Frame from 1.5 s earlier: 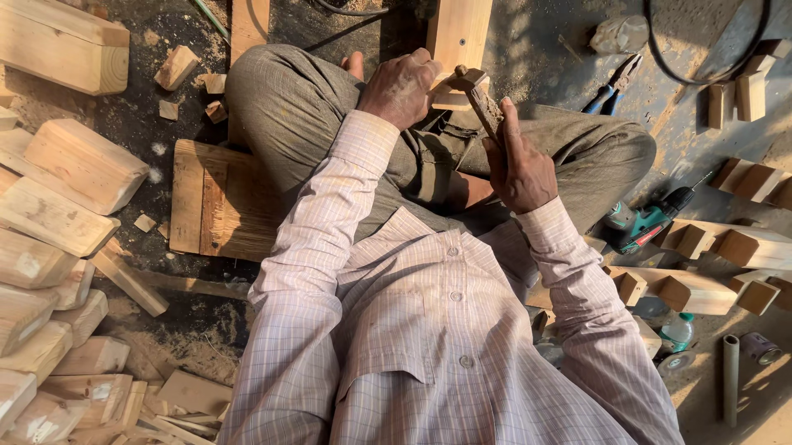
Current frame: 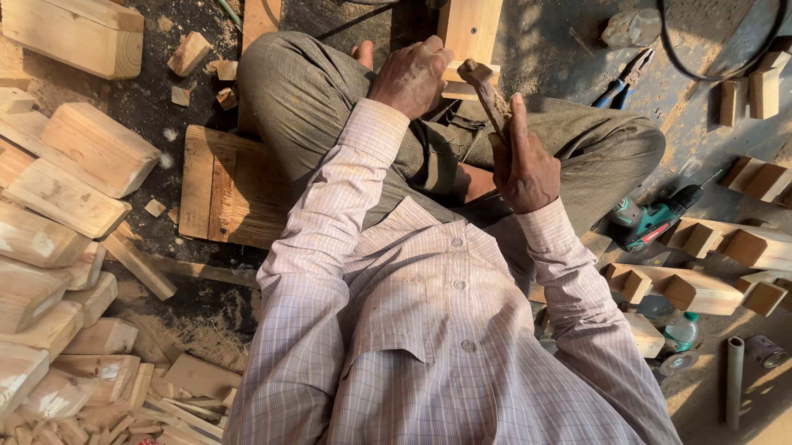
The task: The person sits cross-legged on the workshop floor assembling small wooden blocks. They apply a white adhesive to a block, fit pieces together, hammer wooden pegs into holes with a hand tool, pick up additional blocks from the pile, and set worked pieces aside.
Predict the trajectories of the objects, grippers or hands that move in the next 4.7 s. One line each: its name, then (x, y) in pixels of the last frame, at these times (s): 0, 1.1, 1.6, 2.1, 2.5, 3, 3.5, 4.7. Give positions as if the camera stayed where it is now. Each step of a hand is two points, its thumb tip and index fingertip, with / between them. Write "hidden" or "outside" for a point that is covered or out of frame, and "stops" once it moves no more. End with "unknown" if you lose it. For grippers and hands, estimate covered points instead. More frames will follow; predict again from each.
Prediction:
hammer with wooden handle: (490, 101) hidden hidden (532, 70) stops
wooden plank assembly with chamfered block and crosspiece: (470, 37) (544, 149) (579, 204) (489, 207) (577, 184) (774, 189) (765, 263) outside
left hand: (430, 78)/(438, 68) (517, 94)/(492, 102) (485, 49)/(468, 91) (400, 23)/(438, 36) (466, 221)/(471, 131) (550, 201)/(559, 123) (515, 179)/(536, 152) (480, 155)/(495, 139)
right hand: (499, 134)/(530, 97) (459, 136)/(505, 65) (472, 160)/(598, 109) (477, 168)/(562, 97) (501, 145)/(569, 101) (552, 196)/(578, 134) (636, 246)/(664, 267) (756, 321)/(749, 347)

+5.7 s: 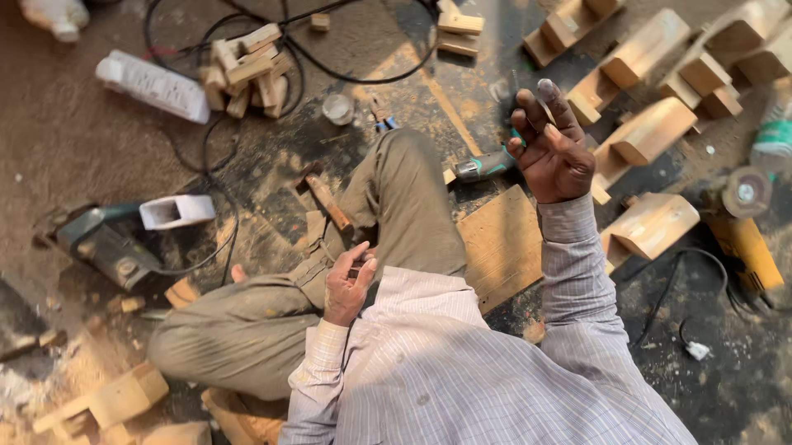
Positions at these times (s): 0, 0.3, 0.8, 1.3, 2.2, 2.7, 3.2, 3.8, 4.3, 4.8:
wooden plank assembly with chamfered block: (105, 403) (105, 403) (105, 403) (105, 403) (104, 395) (141, 374) (109, 308) (289, 175) (259, 175) (250, 176)
left hand: (374, 263)/(368, 244) (319, 304)/(300, 293) (293, 358)/(277, 364) (176, 362)/(164, 400) (133, 384)/(146, 368) (173, 382)/(179, 358) (203, 352)/(166, 307) (309, 197)/(331, 197) (290, 189)/(283, 182) (285, 197)/(276, 191)
right hand: (555, 134)/(551, 86) (417, 139)/(389, 112) (349, 165)/(324, 114) (338, 149)/(324, 91) (343, 149)/(339, 95) (338, 153)/(334, 102) (295, 186)/(292, 140) (325, 172)/(333, 128) (283, 166)/(300, 126) (279, 177)/(291, 136)

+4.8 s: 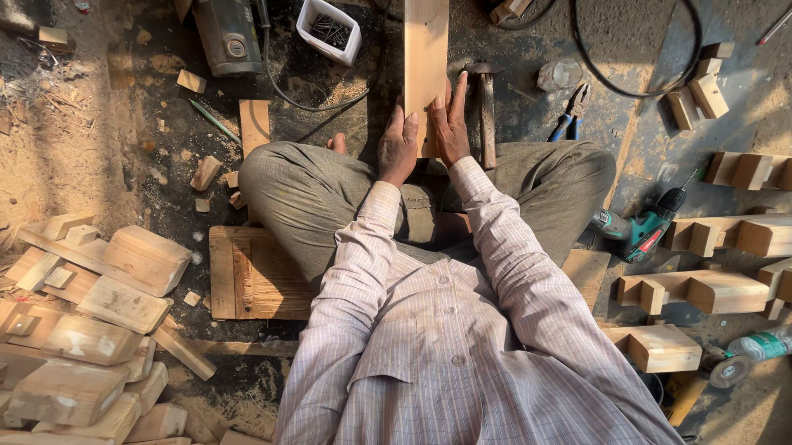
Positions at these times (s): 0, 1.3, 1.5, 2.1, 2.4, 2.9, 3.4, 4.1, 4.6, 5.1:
small wooden strip with two holes: hidden outside outside (519, 74) (481, 153) (503, 163) (471, 157) (436, 173) (425, 172) (423, 171)
left hand: (416, 104)/(400, 85) (389, 132)/(379, 120) (389, 132)/(379, 118) (410, 127)/(396, 100) (493, 178)/(476, 125) (479, 192)/(473, 175) (459, 183)/(454, 144) (433, 197)/(420, 135) (423, 190)/(410, 136) (419, 189)/(407, 133)
right hand: (433, 84)/(468, 51) outside outside (534, 87)/(602, 35) (512, 141)/(566, 125) (490, 179)/(592, 113) (524, 160)/(574, 103) (540, 103)/(567, 74) (525, 88)/(545, 69) (531, 96)/(555, 65)

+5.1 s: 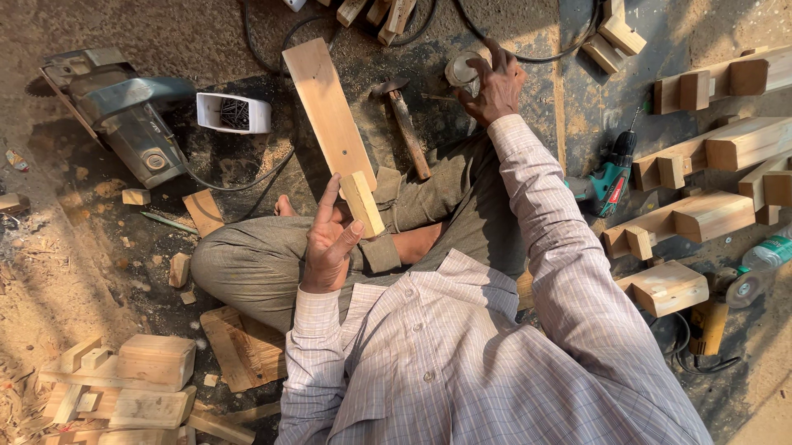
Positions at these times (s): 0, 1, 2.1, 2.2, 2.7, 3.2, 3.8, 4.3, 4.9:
small wooden strip with two holes: (363, 205) (386, 218) (386, 235) (388, 237) (391, 237) (394, 236) (390, 239) (391, 238) (377, 222)
left hand: (361, 226)/(337, 175) (375, 246)/(366, 180) (370, 263)/(370, 193) (369, 267)/(371, 197) (370, 269)/(373, 196) (374, 268)/(375, 198) (371, 267)/(375, 197) (372, 268)/(375, 200) (391, 243)/(344, 199)
right hand: (452, 90)/(463, 54) (415, 229)/(402, 202) (414, 263)/(391, 242) (412, 258)/(389, 229) (414, 258)/(392, 260) (413, 266)/(393, 258) (415, 237)/(400, 230) (420, 272)/(405, 239) (400, 259)/(448, 244)

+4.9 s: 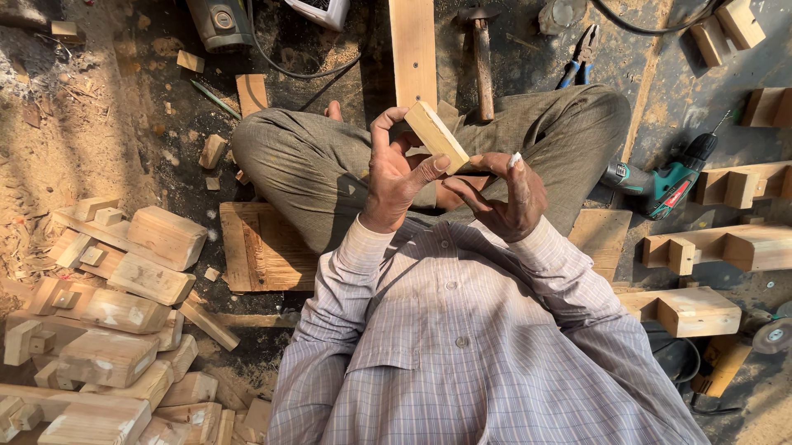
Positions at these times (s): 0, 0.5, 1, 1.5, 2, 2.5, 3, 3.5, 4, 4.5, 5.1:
small wooden strip with two holes: (437, 137) (435, 116) (421, 96) stops
left hand: (445, 164)/(406, 110) (418, 128)/(400, 104) (398, 100)/(392, 91) stops
right hand: (446, 188)/(519, 162) (464, 137)/(535, 90) (454, 89)/(485, 51) (451, 93)/(482, 57) (450, 93)/(480, 60) (448, 91)/(478, 57) stops

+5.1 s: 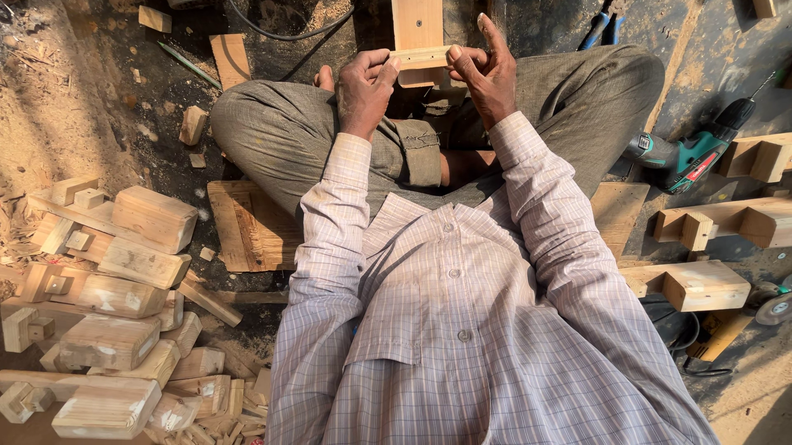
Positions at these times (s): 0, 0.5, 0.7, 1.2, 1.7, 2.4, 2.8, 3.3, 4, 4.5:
left hand: (397, 57)/(388, 52) (397, 56)/(388, 50) (397, 57)/(388, 51) (397, 57)/(388, 52) (398, 59)/(389, 52) (398, 60)/(389, 52) (393, 57)/(378, 50) outside outside outside
right hand: (452, 47)/(483, 8) (452, 47)/(482, 8) (452, 49)/(481, 12) (455, 48)/(483, 13) (455, 49)/(485, 12) (453, 50)/(484, 10) (473, 35)/outside (494, 41)/outside (486, 46)/outside (486, 39)/outside

